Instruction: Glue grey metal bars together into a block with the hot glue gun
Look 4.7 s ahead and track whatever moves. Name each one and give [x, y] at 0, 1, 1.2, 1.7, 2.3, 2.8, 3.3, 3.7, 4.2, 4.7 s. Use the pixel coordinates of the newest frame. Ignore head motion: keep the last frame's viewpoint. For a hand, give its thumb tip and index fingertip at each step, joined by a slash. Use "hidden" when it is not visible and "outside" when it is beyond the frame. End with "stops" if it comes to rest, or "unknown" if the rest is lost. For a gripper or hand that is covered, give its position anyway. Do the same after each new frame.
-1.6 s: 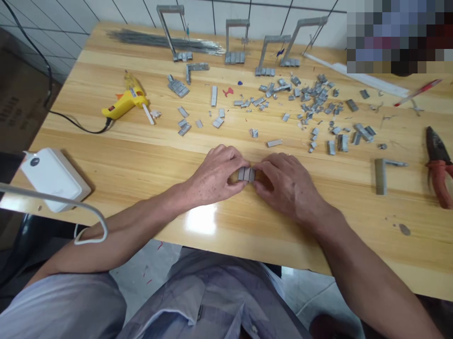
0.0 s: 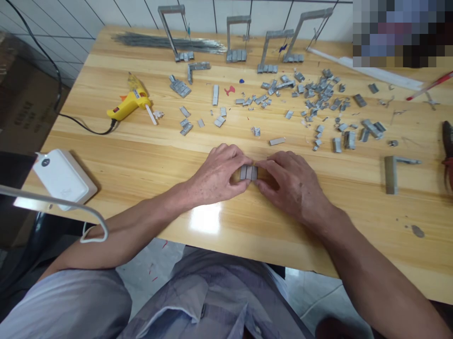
yellow hot glue gun: [131, 103] [131, 103] [131, 103] [131, 103] [131, 103] [131, 103] [131, 103] [137, 96] [140, 98] [126, 59]
grey metal bar: [254, 173] [260, 174] [255, 188] [254, 186] [255, 187] [255, 186] [254, 184] [254, 185] [258, 179] [261, 168]
block of two grey metal bars: [246, 173] [245, 175] [246, 186] stops
left hand: [247, 179]/[253, 167] [246, 180]/[250, 170] [248, 193]/[250, 185] [248, 190]/[250, 184] [249, 192]/[252, 182] [248, 193]/[249, 182] [203, 117]/[206, 128] [146, 110]/[135, 96] [146, 107]/[133, 101] [135, 80]/[132, 87]
right hand: [261, 177]/[255, 167] [264, 177]/[260, 169] [259, 189]/[257, 185] [261, 189]/[258, 184] [260, 190]/[260, 185] [259, 189]/[257, 183] [259, 187]/[256, 182] [260, 188]/[257, 184] [262, 182]/[258, 174] [266, 171]/[261, 164]

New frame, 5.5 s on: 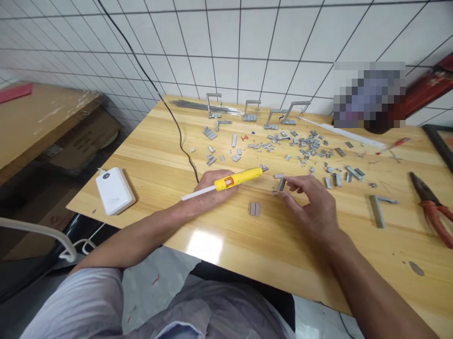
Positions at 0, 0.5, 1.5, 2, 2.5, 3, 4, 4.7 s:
yellow hot glue gun: [236, 179] [229, 165] [227, 163] [225, 159] [225, 157] [239, 173] [240, 189] [236, 190]
grey metal bar: [282, 185] [279, 188] hidden hidden [266, 204] [267, 203] [283, 181] [279, 189]
left hand: [239, 184]/[233, 189] [239, 179]/[239, 175] [240, 182]/[239, 185] [242, 183]/[238, 172] [232, 174]/[236, 164] [240, 184]/[237, 181] [239, 194]/[240, 192] [244, 197]/[231, 200]
right hand: [282, 190]/[282, 180] [280, 193]/[280, 185] [242, 180]/[236, 174] [241, 181]/[247, 195] [276, 193]/[282, 197] [272, 207]/[264, 195] [282, 190]/[282, 176] [280, 197]/[279, 181]

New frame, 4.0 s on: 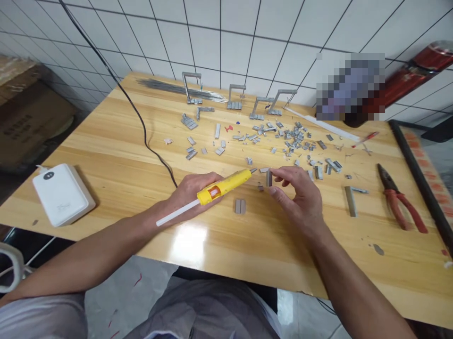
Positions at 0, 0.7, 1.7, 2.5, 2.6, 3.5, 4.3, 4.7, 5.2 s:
yellow hot glue gun: [224, 186] [220, 187] [219, 179] stops
grey metal bar: [270, 178] [266, 186] stops
left hand: [223, 192]/[224, 189] [228, 195]/[215, 198] [231, 194]/[222, 194] [231, 195]/[223, 195] [231, 196]/[222, 196] [232, 195]/[225, 195] [234, 195]/[227, 197] [233, 196]/[222, 196] [233, 196]/[220, 198]

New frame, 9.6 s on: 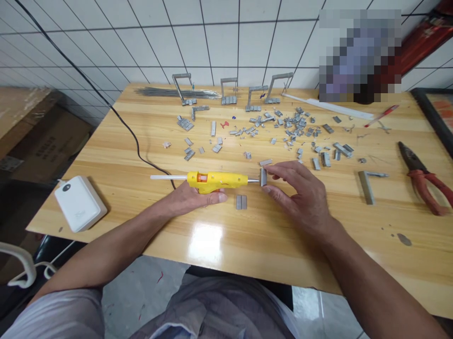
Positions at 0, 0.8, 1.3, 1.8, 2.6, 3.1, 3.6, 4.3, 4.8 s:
left hand: [229, 198]/[219, 196] [230, 199]/[220, 200] [230, 199]/[225, 196] [230, 200]/[219, 201] [231, 199]/[233, 188] [231, 198]/[234, 188] [232, 199]/[234, 190] [232, 198]/[235, 188] [233, 196]/[237, 187]

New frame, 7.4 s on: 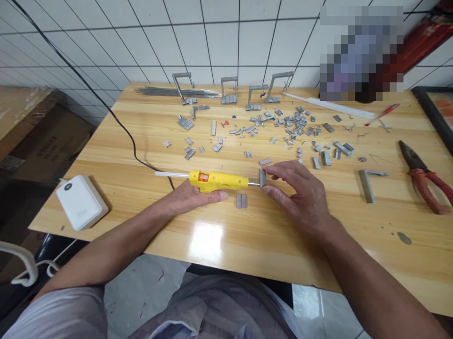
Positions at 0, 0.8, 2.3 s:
yellow hot glue gun: [218, 181] [218, 181] [166, 141]
grey metal bar: [263, 177] [263, 178] [254, 197]
left hand: [231, 196]/[236, 188] [232, 194]/[236, 187] [179, 143]/[174, 132]
right hand: [264, 185]/[261, 170] [264, 185]/[260, 170] [259, 200]/[252, 192]

